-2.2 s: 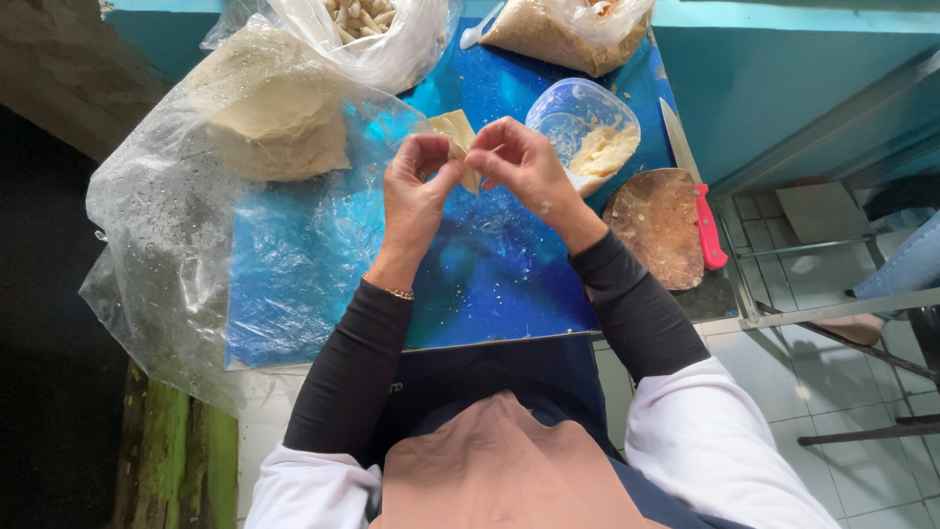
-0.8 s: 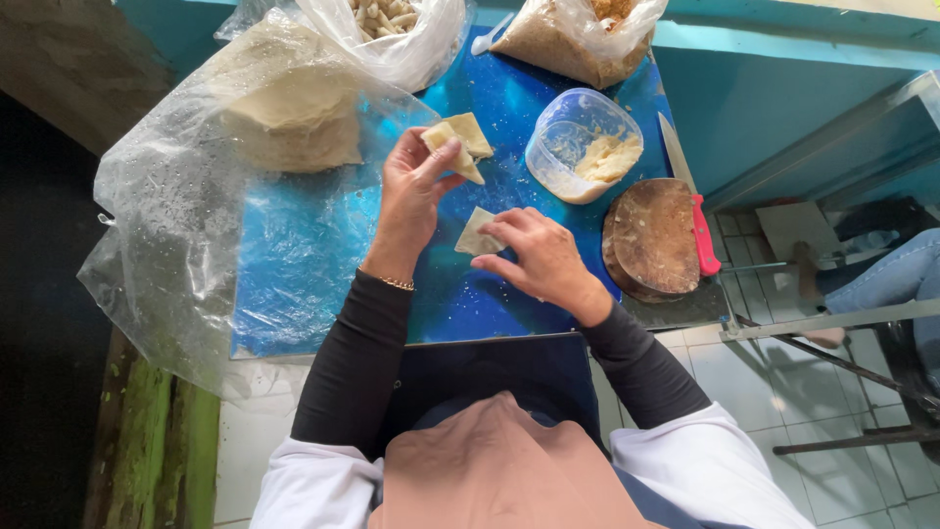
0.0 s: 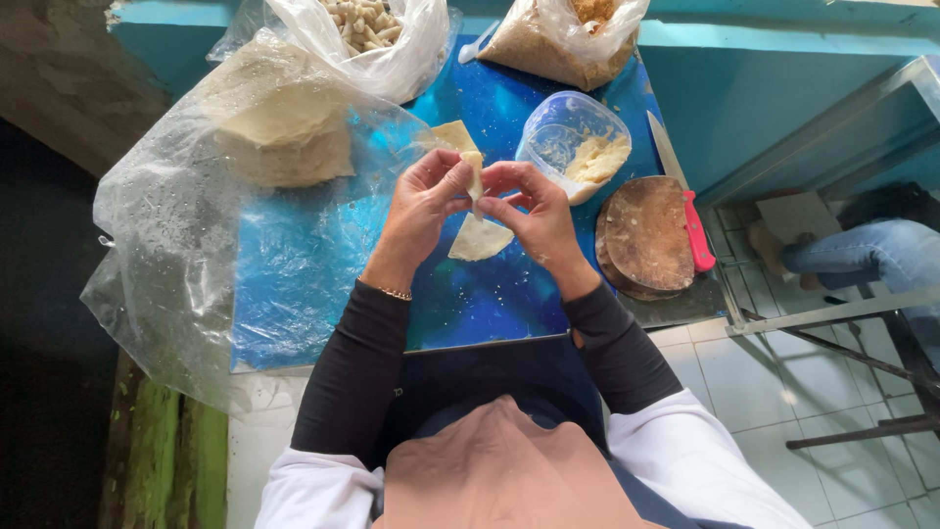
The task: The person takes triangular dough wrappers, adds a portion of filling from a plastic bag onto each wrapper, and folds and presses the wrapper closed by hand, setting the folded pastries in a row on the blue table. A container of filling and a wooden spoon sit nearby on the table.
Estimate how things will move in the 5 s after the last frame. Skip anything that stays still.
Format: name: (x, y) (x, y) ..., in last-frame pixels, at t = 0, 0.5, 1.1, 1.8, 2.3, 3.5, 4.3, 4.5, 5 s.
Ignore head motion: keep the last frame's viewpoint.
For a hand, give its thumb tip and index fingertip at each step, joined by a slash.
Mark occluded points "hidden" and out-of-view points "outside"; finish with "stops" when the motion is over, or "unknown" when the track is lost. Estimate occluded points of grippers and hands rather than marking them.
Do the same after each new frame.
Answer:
pale triangular dough wrapper: hidden hidden hidden (517, 173) (504, 228) (472, 270) stops
pale triangular dough wrapper: (473, 176) (489, 184) (484, 182) (473, 176) (459, 174) (478, 177) (500, 196) stops
left hand: (465, 164)/(469, 163) (481, 188)/(480, 171) (485, 188)/(476, 172) (459, 170)/(457, 163) (452, 159)/(448, 154) (468, 167)/(470, 162) (489, 192)/(496, 184) (492, 199)/(499, 190) (487, 192)/(492, 190)
right hand: (482, 205)/(487, 174) (493, 197)/(496, 181) (499, 189)/(493, 176) (533, 174)/(533, 160) (511, 243)/(516, 234) (486, 291)/(480, 267) (504, 211)/(510, 197) (513, 204)/(514, 196) (507, 210)/(501, 198)

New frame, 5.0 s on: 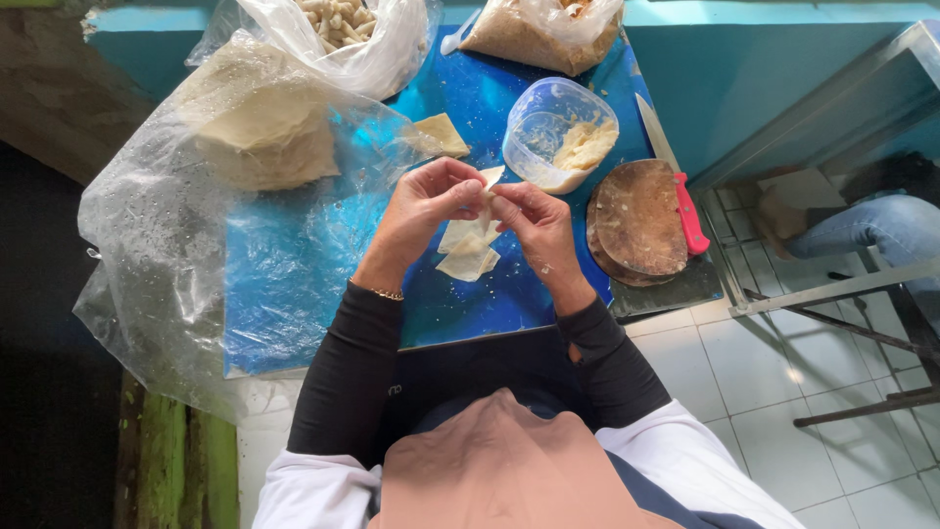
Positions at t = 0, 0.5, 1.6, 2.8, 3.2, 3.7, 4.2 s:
left hand: (474, 185)/(479, 182) (485, 188)/(485, 186) (486, 198)/(485, 187) stops

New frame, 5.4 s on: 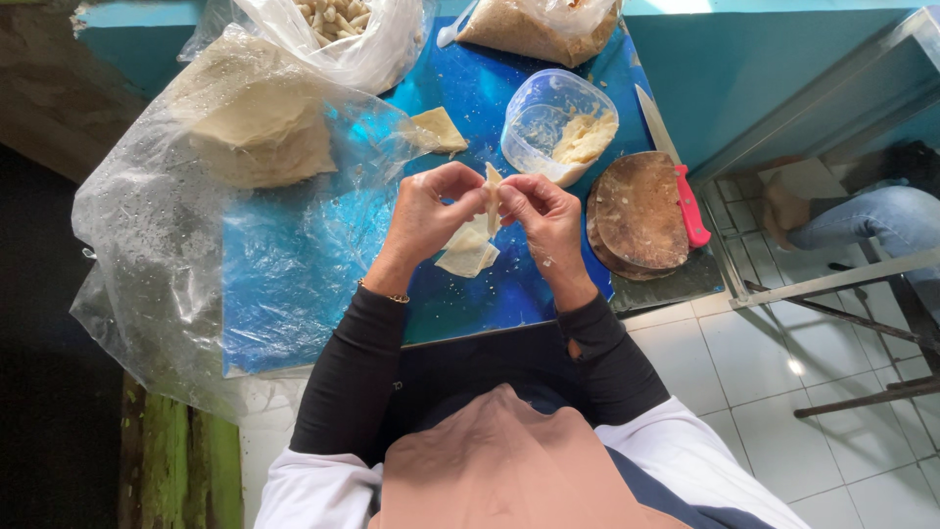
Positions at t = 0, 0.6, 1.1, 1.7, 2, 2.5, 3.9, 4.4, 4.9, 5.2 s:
pale triangular dough wrapper: hidden hidden (514, 171) (509, 237) (467, 268) (472, 275) stops
pale triangular dough wrapper: (492, 197) (494, 190) (467, 164) (445, 148) (440, 151) (474, 174) (482, 302) stops
left hand: (485, 188)/(483, 188) (489, 197)/(484, 189) (455, 172)/(450, 165) (432, 151)/(430, 126) (428, 145)/(424, 135) (453, 169)/(455, 166) (464, 307)/(455, 313) (460, 319)/(465, 297) (459, 314)/(462, 302) (459, 312)/(463, 300)
right hand: (506, 191)/(502, 186) (507, 190)/(499, 176) (534, 180)/(528, 172) (513, 226)/(506, 217) (478, 278)/(474, 269) (510, 245)/(508, 216) (493, 288)/(497, 282) (519, 229)/(522, 208) (573, 185)/(574, 175) (566, 179)/(560, 148)

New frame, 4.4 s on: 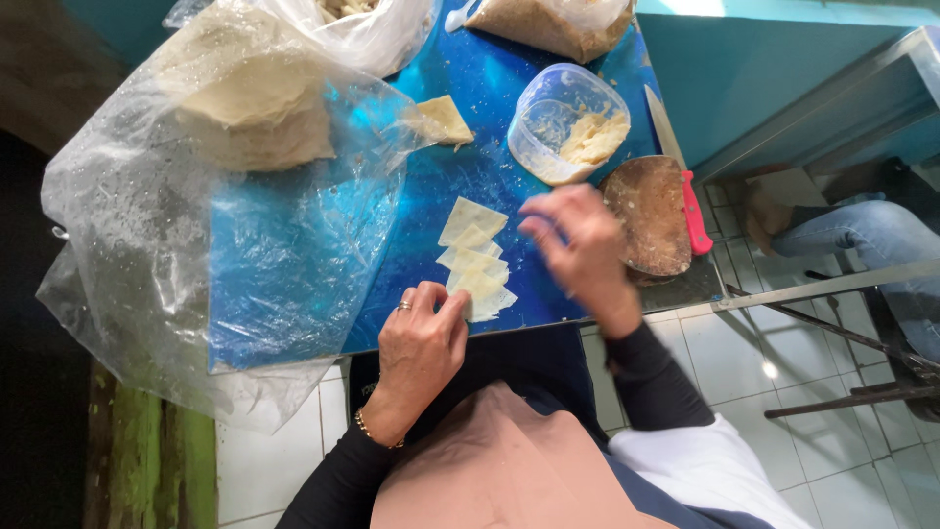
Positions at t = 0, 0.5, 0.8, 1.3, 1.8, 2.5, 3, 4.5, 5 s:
left hand: (458, 317)/(464, 295) (456, 311)/(461, 299) (456, 309)/(461, 297) (455, 308)/(460, 291) (449, 292)/(454, 271) (443, 276)/(447, 265) (446, 253)/(451, 244) (445, 253)/(453, 227) (446, 267)/(449, 247)
right hand: (522, 227)/(527, 205) (574, 183)/(576, 173) (568, 177)/(563, 145) (514, 274)/(468, 271) (499, 255)/(453, 249) (487, 265)/(472, 228) (540, 167)/(540, 134) (537, 218)/(502, 207) outside

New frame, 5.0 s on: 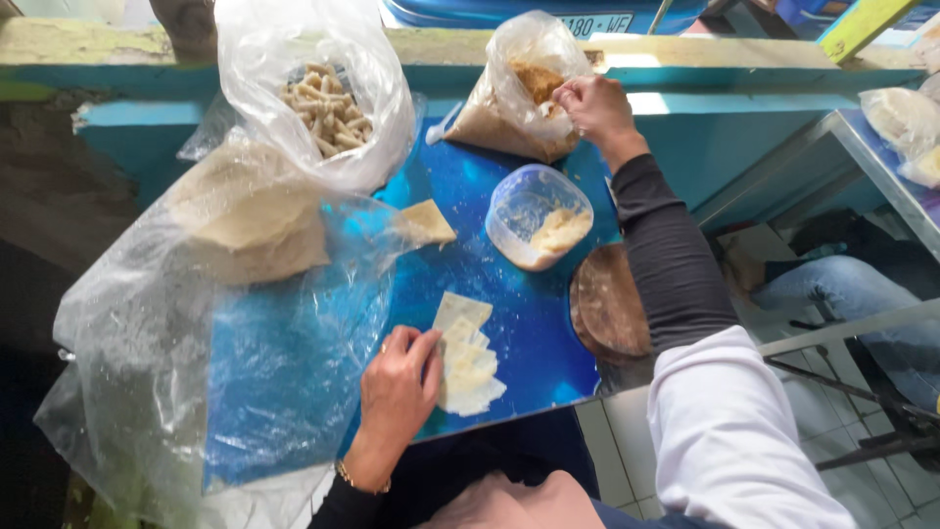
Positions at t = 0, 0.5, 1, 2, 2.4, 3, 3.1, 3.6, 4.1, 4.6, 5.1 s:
small pale spoon: (552, 104) (549, 105) (547, 106) (554, 97) (568, 97) (572, 99) (563, 109) (486, 351) (485, 356) (486, 357) (582, 151)
left hand: (437, 354)/(438, 335) (440, 371)/(439, 351) (435, 366)/(436, 348) (435, 367)/(436, 351) (434, 365)/(435, 349) (435, 357)/(437, 341) (433, 357)/(435, 341) (442, 378)/(446, 362) (456, 401)/(463, 373) stops
right hand: (552, 93)/(560, 94) (558, 100)/(561, 98) (556, 94)/(551, 96) (587, 87)/(578, 90) (595, 85)/(586, 87) (601, 92)/(593, 93) (600, 103)/(592, 103) (523, 329)/(513, 330) (516, 348)/(506, 343) (523, 342)/(513, 338) (634, 147)/(623, 147)

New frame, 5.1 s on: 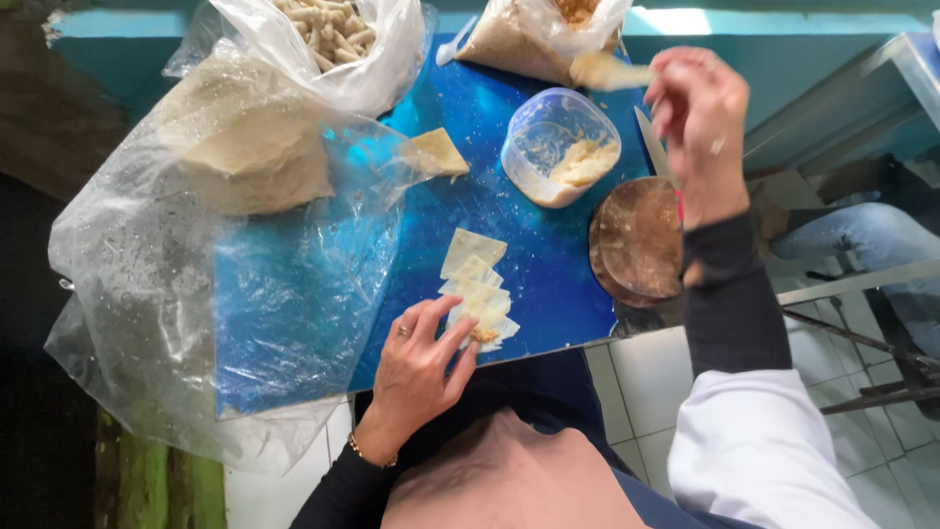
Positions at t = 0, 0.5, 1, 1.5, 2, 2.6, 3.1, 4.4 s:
pale triangular dough wrapper: (491, 329) (491, 329) (491, 329) (481, 329) (477, 324) (479, 328) (478, 335) (476, 349)
left hand: (469, 344)/(470, 319) (444, 341)/(436, 330) (448, 330)/(440, 329) (470, 339)/(463, 331) (462, 337)/(466, 332) (465, 343)/(467, 338) (466, 342)/(465, 339) (470, 352)/(464, 341)
right hand: (675, 69)/(661, 69) (582, 20)/(583, 20) (504, 322)/(510, 315) (492, 335)/(495, 320) (492, 338)/(481, 324) (489, 342)/(484, 334) stops

